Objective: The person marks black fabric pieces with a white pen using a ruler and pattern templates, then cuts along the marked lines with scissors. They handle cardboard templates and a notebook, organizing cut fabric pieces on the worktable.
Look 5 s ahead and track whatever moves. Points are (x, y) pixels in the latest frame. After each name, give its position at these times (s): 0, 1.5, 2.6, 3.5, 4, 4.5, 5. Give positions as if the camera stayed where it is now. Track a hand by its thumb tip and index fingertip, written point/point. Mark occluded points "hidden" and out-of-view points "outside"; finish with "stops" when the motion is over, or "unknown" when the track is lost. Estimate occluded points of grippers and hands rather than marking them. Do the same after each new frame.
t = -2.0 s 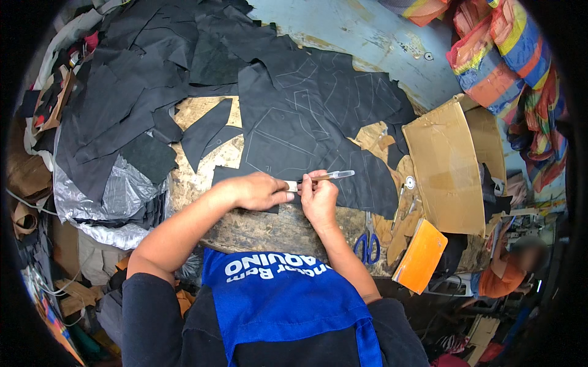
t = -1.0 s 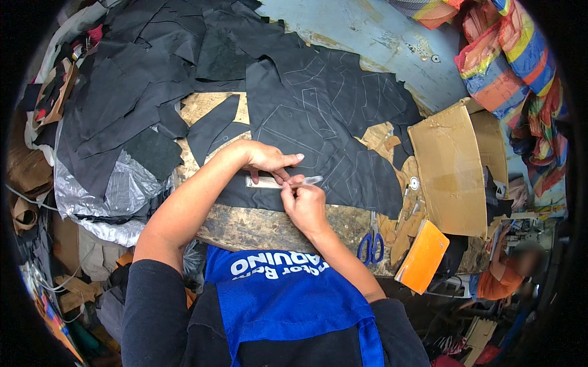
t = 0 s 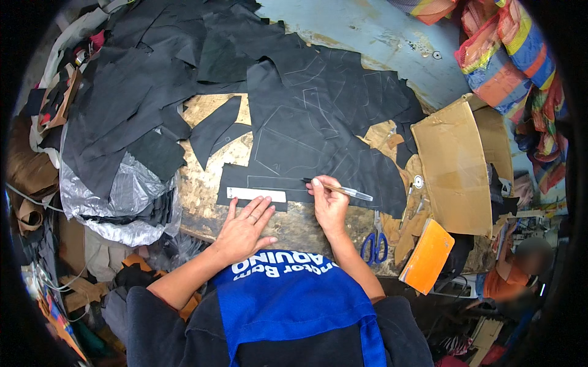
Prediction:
white marking pen with clear barrel: (340, 190) (304, 185) (256, 198) (325, 188) (256, 179) (263, 191) (323, 193)
ruler-like strip template: (256, 195) (255, 196) (256, 197) (270, 201) (235, 195) (244, 196) (255, 196)
left hand: (274, 240)/(271, 208) (279, 242)/(271, 208) (281, 167)/(274, 178) (279, 194)/(272, 185) (275, 241)/(268, 211) (275, 240)/(267, 208) (273, 241)/(269, 206)
right hand: (315, 181)/(314, 179) (280, 189)/(284, 189) (235, 204)/(237, 199) (296, 195)/(298, 194) (232, 188)/(235, 186) (249, 193)/(251, 190) (295, 195)/(297, 195)

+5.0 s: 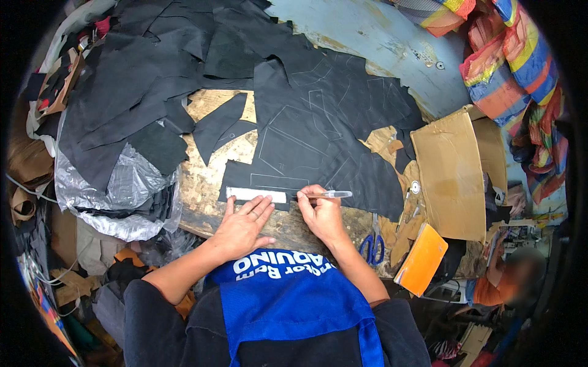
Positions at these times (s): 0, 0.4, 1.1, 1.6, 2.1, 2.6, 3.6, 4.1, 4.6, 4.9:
white marking pen with clear barrel: (325, 195) (309, 210) (296, 177) (303, 176) (283, 185) (277, 248) (426, 285) (402, 252) (388, 221) (490, 266)
ruler-like strip template: (256, 195) (255, 194) (251, 213) (251, 216) (248, 218) (245, 221) (428, 256) (418, 250) (406, 244) (406, 244)
black fabric piece with angular and rectangular outlines: (314, 154) (314, 154) (314, 154) (314, 154) (314, 154) (314, 154) (304, 162) (293, 161) (301, 171) (416, 170)
left hand: (273, 240)/(270, 205) (271, 240)/(269, 204) (270, 254)/(265, 224) (271, 255)/(265, 228) unknown
right hand: (297, 195)/(299, 195) (289, 198)/(292, 196) (271, 176)/(274, 177) (271, 182)/(273, 184) (255, 189)/(257, 193) (264, 225)/(263, 218) (421, 259)/(430, 260) (403, 231)/(405, 230) (380, 200)/(388, 197) (491, 229)/(496, 230)

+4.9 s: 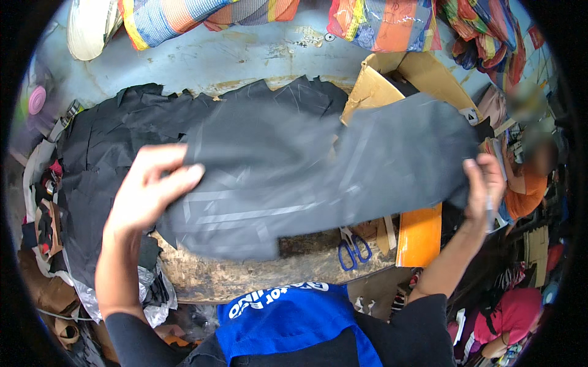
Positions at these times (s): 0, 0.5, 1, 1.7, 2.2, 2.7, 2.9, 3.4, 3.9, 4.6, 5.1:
white marking pen with clear barrel: (488, 204) (504, 142) (265, 178) (313, 206) (281, 132) (322, 66) (306, 121) (335, 157) (242, 257) (266, 217) (213, 244)
black fabric piece with angular and rectangular outlines: (317, 174) (453, 126) (453, 126) (453, 126) (453, 126) (453, 126) (453, 126) (453, 126) hidden hidden hidden
black fabric piece with curved pattern outlines: (285, 95) (285, 95) (237, 139) (245, 157) (239, 166) (252, 116) (252, 163) (250, 179) stops
small brown-and-white cardboard template: (329, 142) (329, 142) (329, 142) (329, 142) (329, 142) hidden hidden hidden (218, 257) (207, 257) (206, 264)
left hand: (202, 175)/(210, 161) (279, 103)/(268, 74) (215, 172)/(195, 167) (197, 180)/(186, 178) (229, 219)/(236, 222) (214, 179)/(215, 187) (256, 272)/(256, 268) (219, 267)/(205, 260) (201, 272)/(193, 263) (257, 285)/(233, 261) (259, 284)/(232, 261)
right hand: (467, 164)/(475, 161) (500, 124)/(509, 123) (263, 169)/(272, 159) (301, 190)/(315, 183) (287, 127)/(285, 124) (328, 59)/(326, 56) (316, 113)/(322, 109) (340, 148)/(338, 144) (238, 250)/(234, 250) (241, 224)/(237, 221) (211, 265)/(213, 263)

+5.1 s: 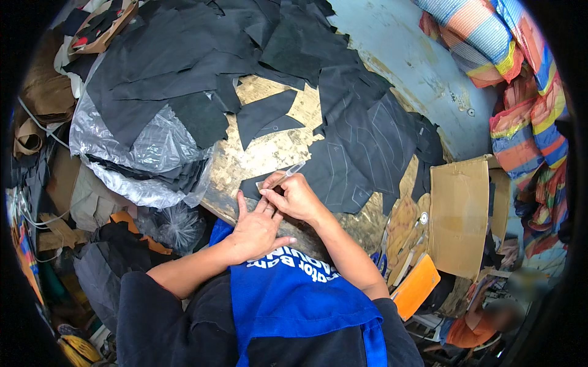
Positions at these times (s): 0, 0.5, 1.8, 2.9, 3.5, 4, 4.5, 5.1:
white marking pen with clear barrel: (285, 175) (280, 174) (254, 203) (322, 188) (373, 223) (324, 221) (333, 196) (332, 188)
small brown-and-white cardboard template: (264, 186) hidden (277, 181) (245, 190) (332, 199) (303, 194) (294, 198) (297, 197)
left hand: (292, 240)/(280, 201) (288, 240)/(277, 203) (257, 185)/(282, 167) (247, 191)/(241, 190) (295, 249)/(293, 239) (299, 234)/(306, 209) (301, 242)/(305, 211) (303, 238)/(307, 209)
right hand: (266, 191)/(267, 190) (261, 181)/(263, 181) (261, 202)/(263, 197) (291, 190)/(289, 190) (343, 199)/(356, 189) (313, 194)/(321, 188) (307, 190)/(305, 191) (309, 186)/(311, 188)

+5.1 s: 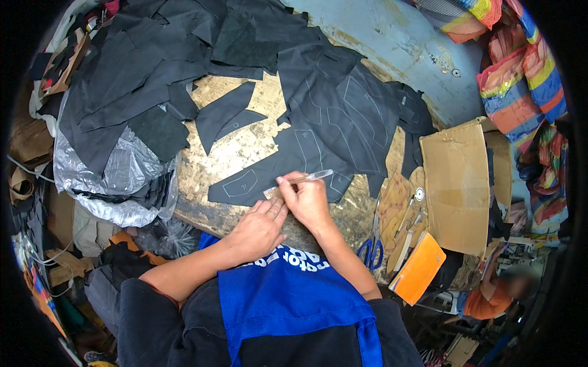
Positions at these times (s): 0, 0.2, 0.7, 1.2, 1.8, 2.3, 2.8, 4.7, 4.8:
white marking pen with clear barrel: (307, 178) (320, 173) (319, 184) (298, 207) (314, 192) (319, 179) (321, 184) (366, 188) (368, 187)
black fabric piece with curved pattern outlines: (333, 128) (333, 128) (333, 128) (333, 128) (333, 128) (333, 128) (333, 128) (285, 138) (286, 138)
small brown-and-white cardboard template: (273, 193) (280, 188) (283, 186) (286, 184) (281, 190) (281, 190) (282, 191) hidden hidden
left hand: (285, 235)/(285, 204) (289, 226)/(288, 196) (273, 208)/(291, 189) (271, 186)/(287, 173) (271, 185)/(289, 168) (268, 185)/(289, 166) (270, 186)/(290, 165) (145, 161)/(158, 153) (146, 161)/(160, 152)
right hand: (281, 179)/(284, 182) (293, 170)/(296, 174) (298, 175)/(300, 177) (269, 201)/(271, 194) (289, 195)/(291, 195) (297, 181)/(300, 187) (298, 185)/(298, 186) (349, 205)/(356, 213) (352, 202)/(359, 210)

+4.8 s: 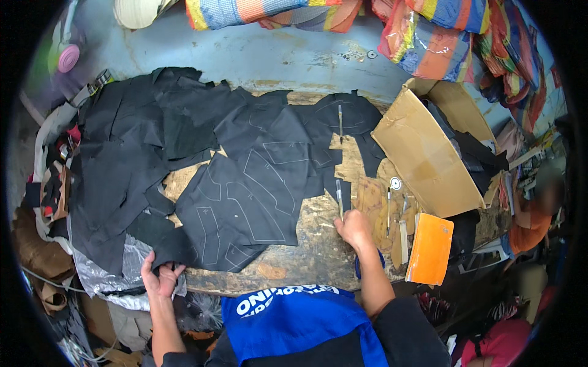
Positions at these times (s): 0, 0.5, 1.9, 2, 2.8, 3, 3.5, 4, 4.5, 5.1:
black fabric piece with curved pattern outlines: (250, 195) (239, 199) (461, 143) (465, 141) stops
blue-handled scissors: (369, 261) (369, 261) (369, 261) (369, 261) (369, 261) (364, 250) (369, 251) (328, 245) (319, 245) (292, 224)
black fabric piece with two oval outlines: (322, 117) (322, 117) (322, 117) (322, 117) (322, 117) (309, 110) (309, 102) (255, 165) (229, 171) (223, 176)
plain black fabric piece: hidden hidden (291, 155) (293, 153) (170, 136) stops
left hand: (151, 253)/(159, 243) (131, 251)/(133, 241) (296, 152)/(264, 133) (296, 151)/(265, 130) (229, 147)/(222, 144) (282, 140)/(283, 148) (260, 141)/(246, 112) (229, 201)/(207, 188) (192, 184)/(170, 182) (265, 219)/(263, 213)
right hand: (334, 220)/(345, 224) (286, 202)/(297, 185) (492, 137)/(500, 147) (500, 124)/(506, 132) (375, 192)/(384, 193) (363, 257)/(375, 251) (370, 269)/(371, 260) (323, 265)/(329, 264) (320, 265)/(325, 264) (294, 238)/(306, 244)

